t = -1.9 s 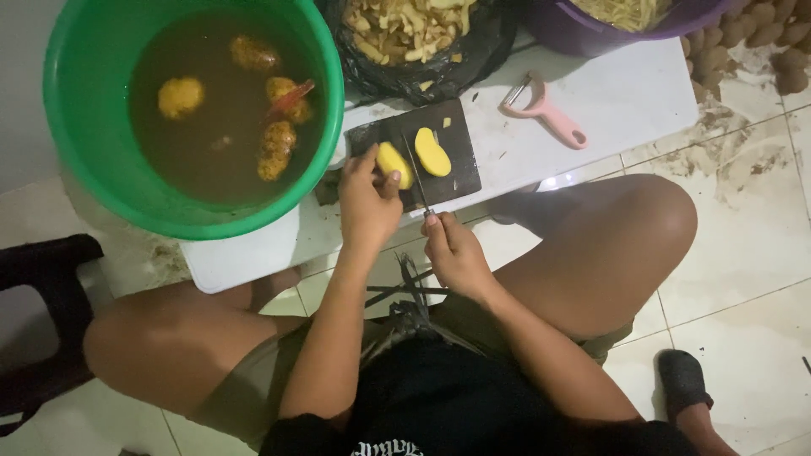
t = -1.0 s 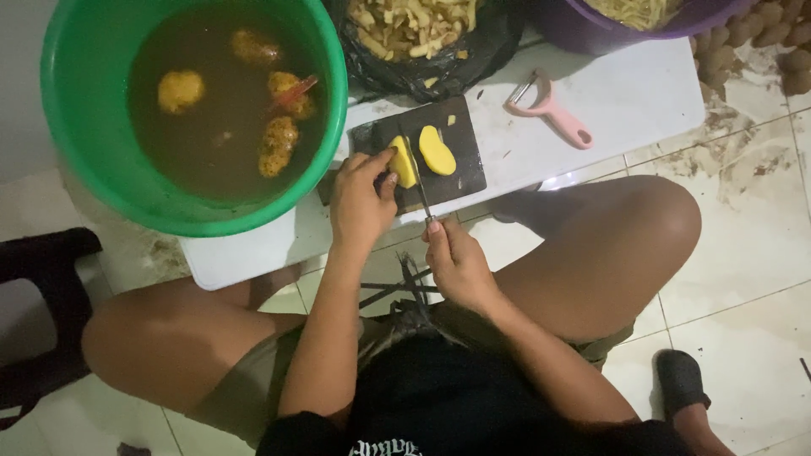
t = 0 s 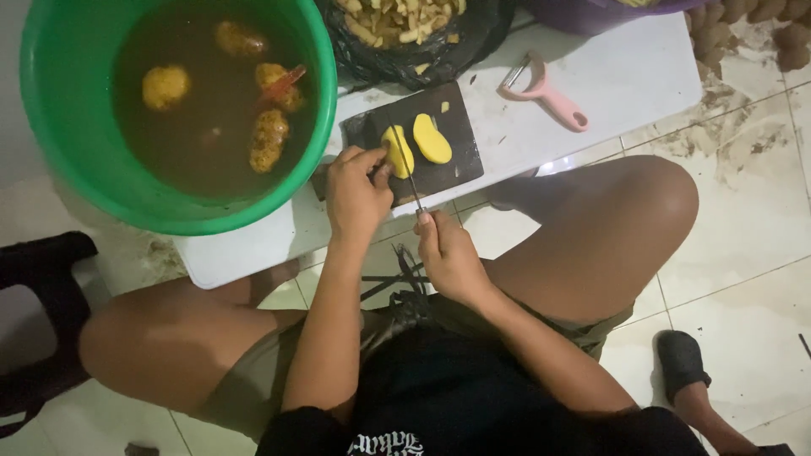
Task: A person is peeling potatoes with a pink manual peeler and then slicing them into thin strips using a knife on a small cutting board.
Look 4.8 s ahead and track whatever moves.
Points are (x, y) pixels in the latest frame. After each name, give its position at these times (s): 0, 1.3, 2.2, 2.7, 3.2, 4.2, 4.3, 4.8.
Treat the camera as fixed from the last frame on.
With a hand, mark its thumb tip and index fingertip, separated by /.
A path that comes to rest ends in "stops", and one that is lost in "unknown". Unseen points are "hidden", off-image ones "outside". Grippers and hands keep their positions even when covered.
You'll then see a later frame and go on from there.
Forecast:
kitchen knife: (413, 187) (413, 191) (406, 184) (414, 172) (475, 143) (540, 130) (542, 129) (555, 121)
rounded peeled potato half: (397, 151) (400, 154) (397, 152) (390, 154) (398, 146) (450, 93) (440, 91) (476, 107)
left hand: (386, 168)/(384, 155) (385, 174)/(385, 155) (398, 175)/(383, 154) (390, 174)/(374, 147) (421, 161)/(383, 124) (434, 124)/(461, 72) (426, 122)/(447, 72) (448, 128)/(495, 84)
right hand: (427, 219)/(417, 234) (426, 215)/(415, 233) (415, 203)/(419, 221) (437, 203)/(419, 228) (464, 193)/(454, 191) (520, 181)/(509, 174) (525, 179)/(514, 174) (537, 175)/(527, 169)

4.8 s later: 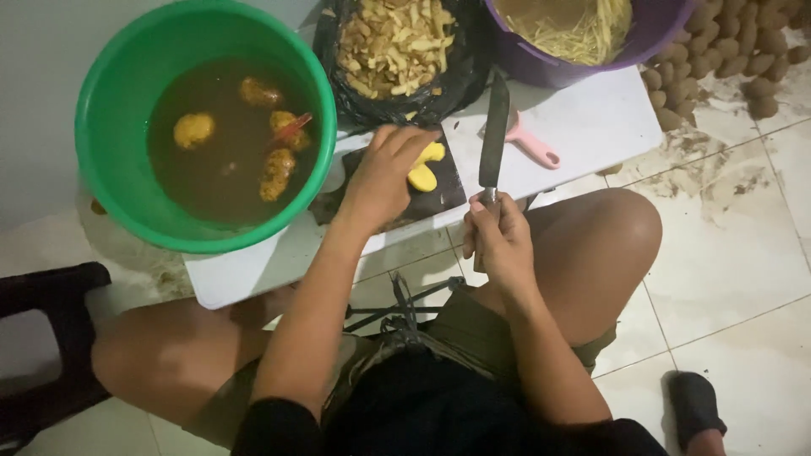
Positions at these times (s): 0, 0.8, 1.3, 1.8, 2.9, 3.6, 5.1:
kitchen knife: (490, 162) (489, 168) (471, 184) (401, 215) (394, 229) (396, 220) (414, 213)
kidney-shaped peeled potato piece: (422, 177) (419, 177) (387, 186) (381, 190) (389, 198) (392, 193) (385, 199)
left hand: (407, 168)/(440, 134) (406, 195)/(423, 167) (384, 191)/(381, 190) (368, 201)/(351, 188) (369, 206)/(376, 202) (372, 203)/(376, 204) (372, 200)/(366, 187)
right hand: (478, 206)/(472, 201) (478, 210)/(471, 205) (462, 222)/(455, 217) (409, 248)/(411, 247) (398, 252)/(407, 262) (401, 245)/(413, 258) (417, 237)/(426, 242)

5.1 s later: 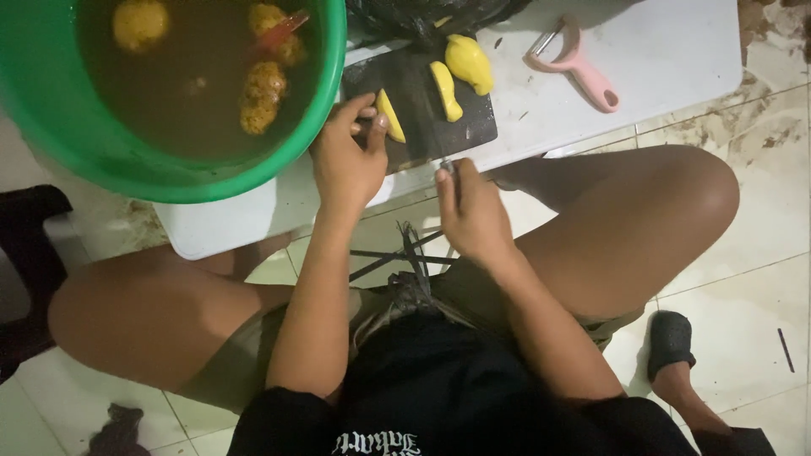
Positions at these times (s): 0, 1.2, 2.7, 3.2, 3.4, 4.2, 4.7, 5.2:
kitchen knife: (437, 142) (419, 157) (413, 156) (411, 149) (422, 169) (416, 153) (416, 159) (410, 148)
kidney-shaped peeled potato piece: (389, 117) (401, 115) (397, 104) (395, 104) (396, 103) (396, 100) stops
left hand: (382, 120)/(373, 102) (396, 122)/(393, 125) (390, 114)/(387, 117) stops
right hand: (441, 174)/(448, 179) (427, 191)/(436, 200) (420, 192)/(430, 203) (420, 193)/(429, 205) (430, 211)/(444, 218) (427, 203)/(438, 203) (422, 202)/(436, 208) (419, 194)/(431, 201)

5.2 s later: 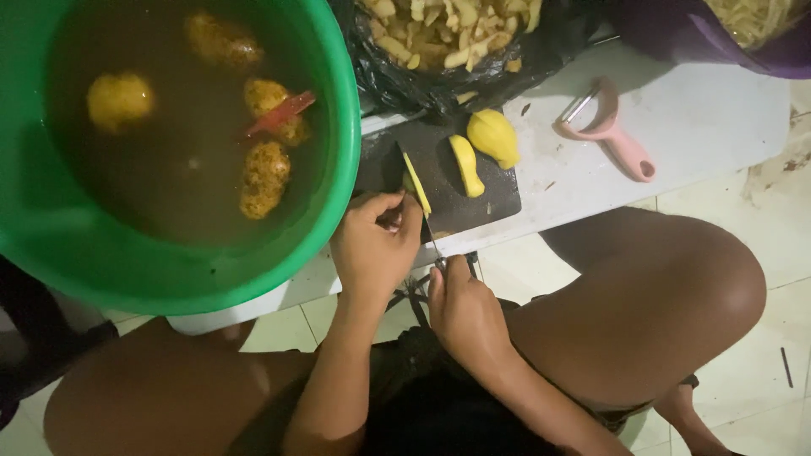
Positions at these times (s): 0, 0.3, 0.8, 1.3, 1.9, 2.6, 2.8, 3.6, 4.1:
kitchen knife: (426, 218) (433, 235) (440, 230) (432, 234) (427, 222) (444, 251) (459, 242) (451, 242) (458, 236)
kidney-shaped peeled potato piece: (413, 185) (415, 191) (414, 191) (417, 193) (416, 189) (416, 203) (414, 197) (415, 191) (417, 185)
left hand: (408, 198)/(407, 205) (409, 200)/(405, 202) (411, 207)/(404, 205) (408, 208)/(403, 207) (404, 206)/(405, 202) (408, 201)/(404, 189) (406, 203)/(399, 189) (420, 194)/(405, 187) (418, 203)/(411, 179)
right hand: (437, 274)/(448, 276) (442, 286)/(453, 291) (451, 292)/(461, 291) (443, 293)/(456, 297) (434, 278)/(444, 283) (456, 306)/(470, 301) (458, 289)/(476, 275) (460, 292)/(463, 269) (493, 282)/(450, 272)

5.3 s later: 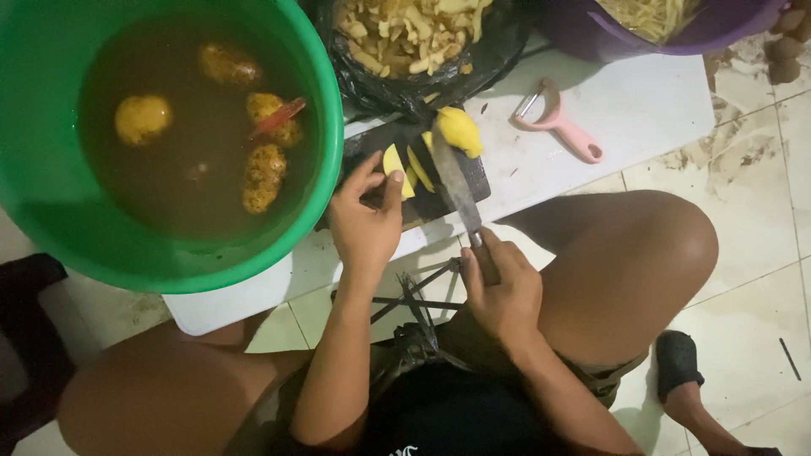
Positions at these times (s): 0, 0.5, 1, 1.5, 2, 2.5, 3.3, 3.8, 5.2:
kitchen knife: (464, 205) (469, 198) (432, 220) (438, 217) (504, 190) (505, 194) (439, 212) (427, 219) (423, 229)
kidney-shaped peeled potato piece: (397, 170) (385, 167) (405, 163) (413, 156) (406, 136) (409, 142) (414, 152) stops
narrow peeled potato wedge: (430, 143) (430, 143) (430, 143) (430, 143) (430, 143) (453, 155) (376, 173) (386, 183) (395, 183)
left hand: (397, 179)/(381, 158) (388, 177)/(368, 153) (380, 187)/(374, 144) (396, 168)/(385, 136) (450, 191)/(440, 146) (456, 174)/(453, 119) (381, 181)/(367, 171) (404, 187)/(372, 168) (396, 195)/(392, 193)
right hand: (465, 251)/(478, 229) (468, 252)/(473, 231) (447, 268)/(443, 250) (457, 267)/(454, 252) (508, 244)/(486, 231) (511, 243)/(491, 227) (456, 261)/(447, 244) (445, 263)/(442, 251) (437, 273)/(438, 256)

